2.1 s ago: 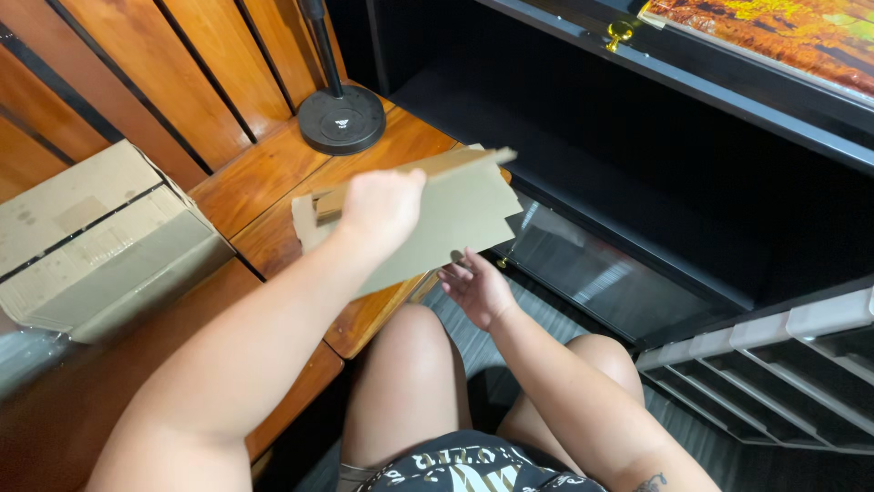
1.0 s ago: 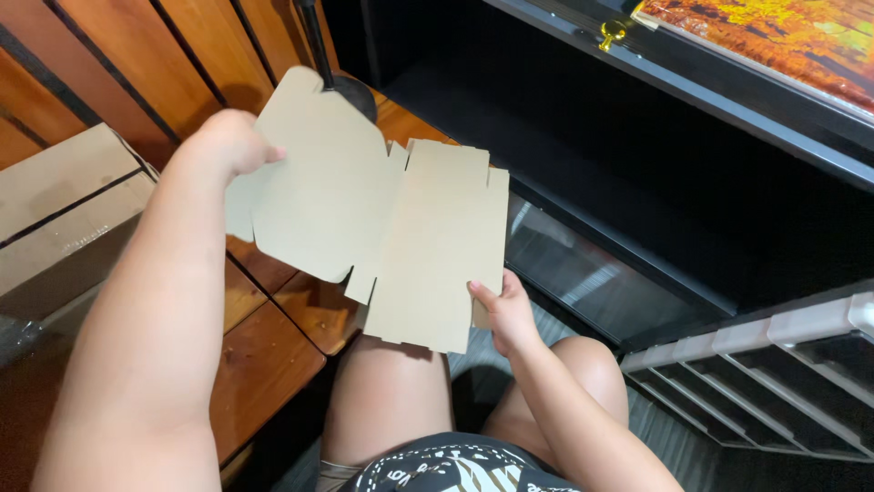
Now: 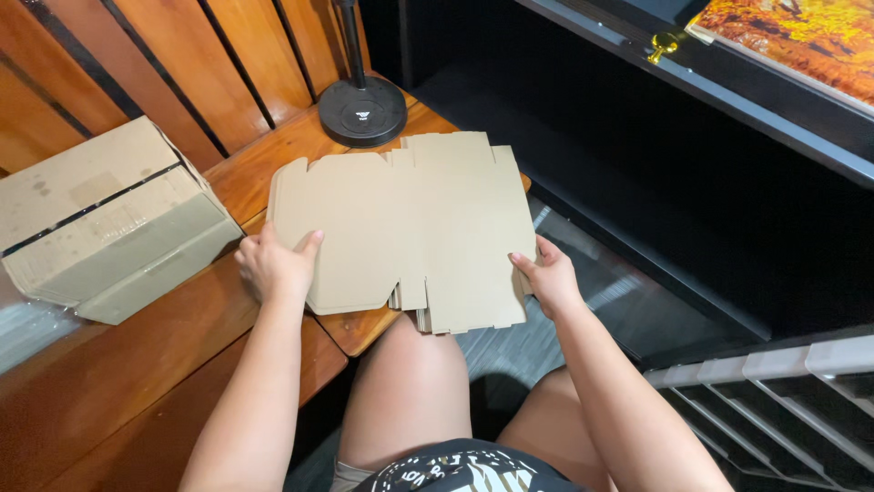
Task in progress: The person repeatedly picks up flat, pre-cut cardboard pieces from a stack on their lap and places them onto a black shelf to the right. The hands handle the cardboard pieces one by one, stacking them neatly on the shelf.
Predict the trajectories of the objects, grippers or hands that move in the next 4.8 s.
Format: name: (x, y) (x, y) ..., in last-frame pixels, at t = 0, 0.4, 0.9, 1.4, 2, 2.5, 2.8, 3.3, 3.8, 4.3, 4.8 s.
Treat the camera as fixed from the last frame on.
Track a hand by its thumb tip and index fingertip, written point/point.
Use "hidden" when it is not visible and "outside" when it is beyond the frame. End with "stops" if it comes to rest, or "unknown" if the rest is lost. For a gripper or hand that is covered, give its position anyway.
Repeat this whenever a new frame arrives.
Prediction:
left hand: (318, 237)/(271, 226) (334, 249)/(282, 236) (338, 257)/(287, 242) (337, 257)/(287, 242) (337, 257)/(287, 242) (308, 282)/(264, 268) (304, 293)/(268, 276) (292, 291)/(264, 275) (305, 282)/(278, 273) (303, 283)/(280, 271) (296, 284)/(279, 272)
right hand: (509, 253)/(525, 233) (509, 265)/(534, 245) (509, 289)/(531, 275) (504, 307)/(536, 290) (515, 305)/(549, 283) (528, 276)/(550, 258) (534, 278)/(543, 263) (544, 278)/(548, 261) (508, 292)/(534, 271) (511, 295)/(532, 277) (519, 297)/(530, 285)

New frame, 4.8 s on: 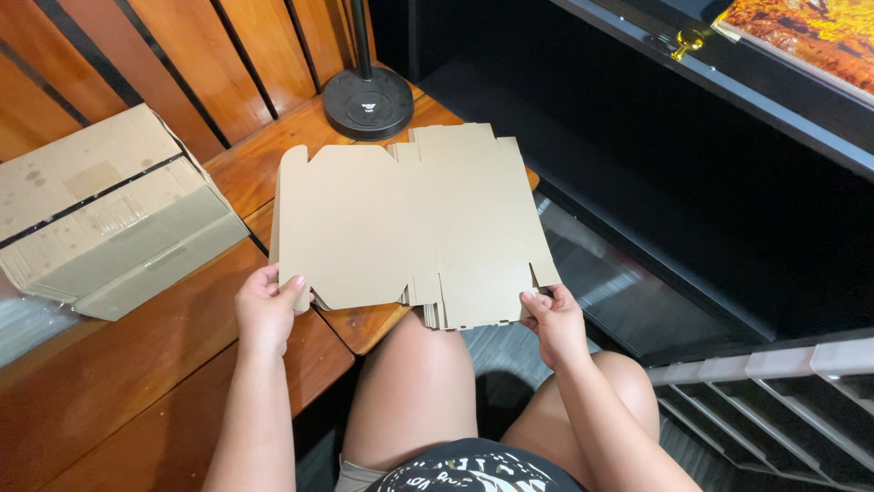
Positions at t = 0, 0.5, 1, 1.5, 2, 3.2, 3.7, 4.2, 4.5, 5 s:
flat die-cut cardboard box blank: (415, 224) (415, 225) (424, 219) (484, 205) (487, 218) (538, 219) (554, 230) (568, 243) (570, 249) (861, 135)
left hand: (302, 279)/(283, 266) (284, 277)/(285, 269) (283, 220)/(322, 201) (451, 245)/(445, 230) (457, 238)/(436, 231) (518, 238)/(491, 216) (482, 186)/(471, 173) (460, 228)/(454, 208) (443, 248)/(435, 224) (634, 113)/(631, 109)
right hand: (525, 295)/(536, 282) (524, 296)/(536, 281) (517, 299)/(536, 276) (523, 297)/(532, 276) (523, 298)/(532, 277) (538, 295)/(555, 290) (600, 333)/(616, 313) (659, 355)/(685, 327) (695, 385)/(733, 329) outside

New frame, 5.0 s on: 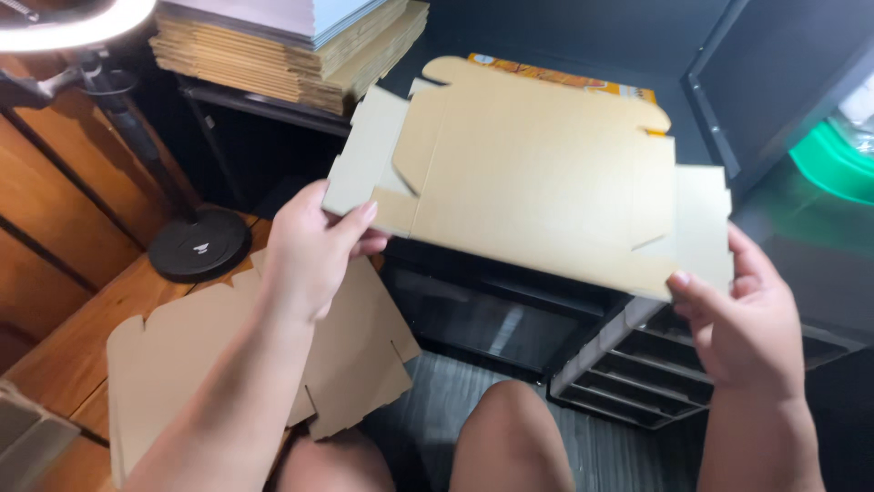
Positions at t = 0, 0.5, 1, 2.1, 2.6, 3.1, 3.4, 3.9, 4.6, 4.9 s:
flat die-cut cardboard box blank: (533, 171) (556, 79) (554, 101) (550, 103) (540, 111) stops
left hand: (368, 203)/(370, 200) (439, 85)/(430, 71) (447, 95)/(431, 77) (442, 102)/(422, 92) (330, 273)/(302, 253) (191, 421)/(169, 415) (188, 439)/(145, 434) (184, 467)/(113, 459) (171, 475)/(116, 463) (167, 475)/(120, 463)
right hand: (679, 276)/(704, 216) (681, 142)/(718, 99) (666, 145)/(671, 130) (673, 141)/(688, 127) (567, 244)/(572, 231) (444, 340)/(443, 330) (422, 356)/(427, 335) (419, 363)/(424, 340) (420, 358)/(424, 340) (422, 354)/(425, 340)

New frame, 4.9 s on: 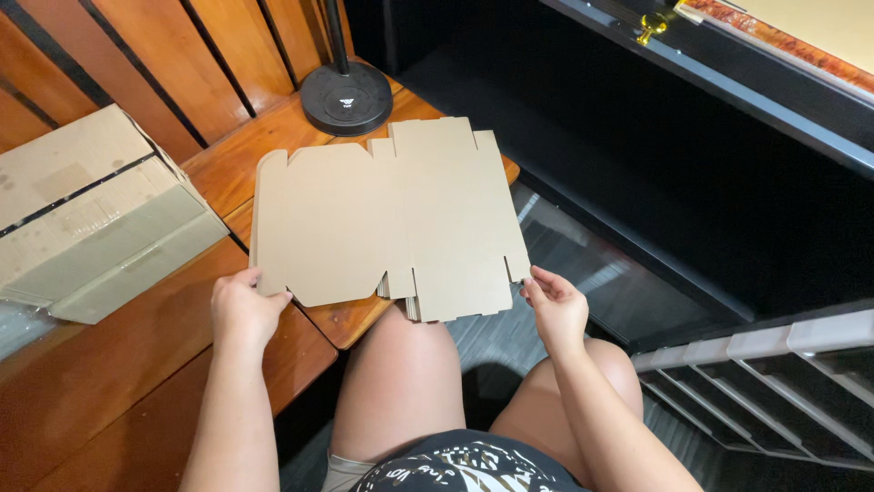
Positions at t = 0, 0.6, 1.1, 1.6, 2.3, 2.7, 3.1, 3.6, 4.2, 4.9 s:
flat die-cut cardboard box blank: (391, 223) (390, 222) (391, 222) (392, 219) (397, 220) (397, 222) (398, 221) (401, 216) (449, 204) (472, 216)
left hand: (287, 299)/(254, 274) (287, 300)/(251, 274) (284, 297)/(249, 271) (281, 291)/(248, 268) (280, 259)/(264, 256) (290, 258)/(269, 254) (291, 256)/(267, 252) (220, 212)/(267, 210) (417, 241)/(416, 229) (421, 262)/(406, 246)
right hand: (528, 282)/(535, 269) (526, 280)/(533, 267) (526, 271)/(534, 264) (518, 260)/(527, 247) (525, 250)/(544, 246) (521, 252)/(542, 240) (524, 249)/(541, 240) (526, 253)/(534, 242) (543, 241)/(524, 239) (520, 256)/(522, 253)

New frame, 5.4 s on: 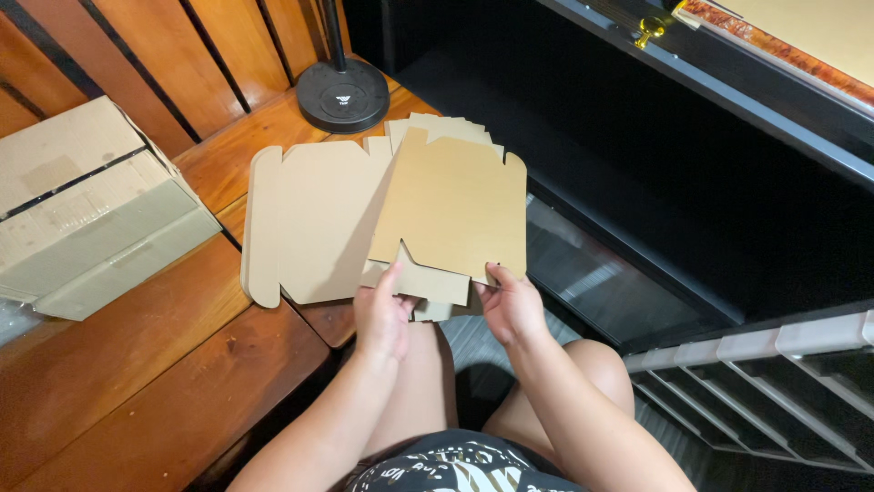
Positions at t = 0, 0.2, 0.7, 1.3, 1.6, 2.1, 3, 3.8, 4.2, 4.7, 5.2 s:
flat die-cut cardboard box blank: (448, 212) (441, 208) (435, 209) (430, 224) (421, 215) (416, 220) (410, 216) (696, 99) outside outside outside
left hand: (402, 258)/(393, 255) (440, 266)/(422, 267) (430, 261)/(407, 265) (371, 246)/(359, 246) (336, 224)/(329, 218) (344, 258)/(312, 231) (341, 261)/(308, 234) (533, 163)/(511, 112) (738, 33)/outside outside outside
right hand: (491, 264)/(498, 257) (471, 261)/(482, 253) (480, 254)/(489, 245) (519, 241)/(546, 220) (502, 253)/(510, 232) (490, 261)/(502, 234) (498, 264)/(512, 230) (824, 252)/outside outside outside outside

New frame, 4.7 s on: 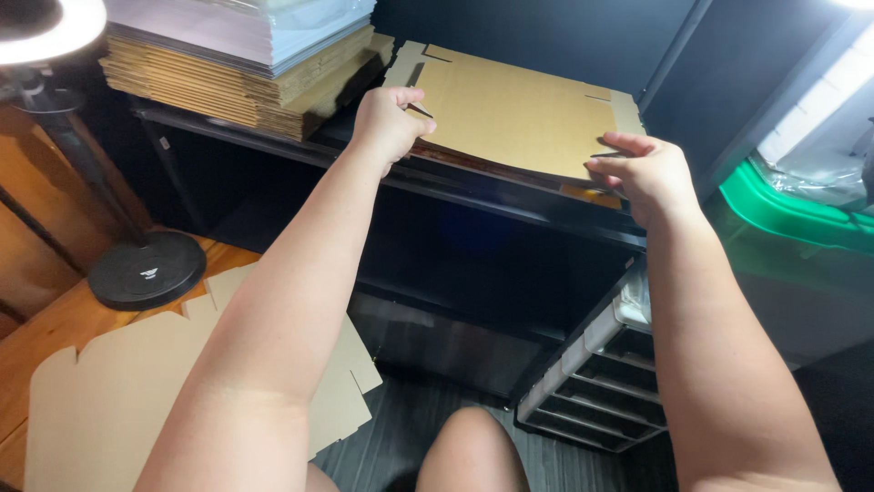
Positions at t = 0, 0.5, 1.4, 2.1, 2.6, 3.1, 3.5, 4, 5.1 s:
flat die-cut cardboard box blank: (516, 113) (512, 115) (509, 134) (509, 136) (508, 135) (511, 136) (501, 146) stops
flat die-cut cardboard box blank: (184, 376) (184, 376) (184, 376) (184, 376) (184, 376) (184, 376) (184, 376) (184, 376) (171, 401)
left hand: (429, 129)/(417, 92) (430, 131)/(424, 98) (429, 137)/(420, 112) (430, 137)/(420, 115) (431, 137)/(420, 116) (433, 134)/(412, 117) (343, 226)/(334, 209) (111, 481)/(87, 473) outside
right hand: (587, 165)/(603, 137) (581, 166)/(591, 138) (578, 176)/(594, 153) (579, 175)/(600, 152) (579, 178)/(602, 153) (584, 174)/(608, 144) (561, 179)/(567, 166) (407, 347)/(408, 336) (368, 381)/(375, 373)

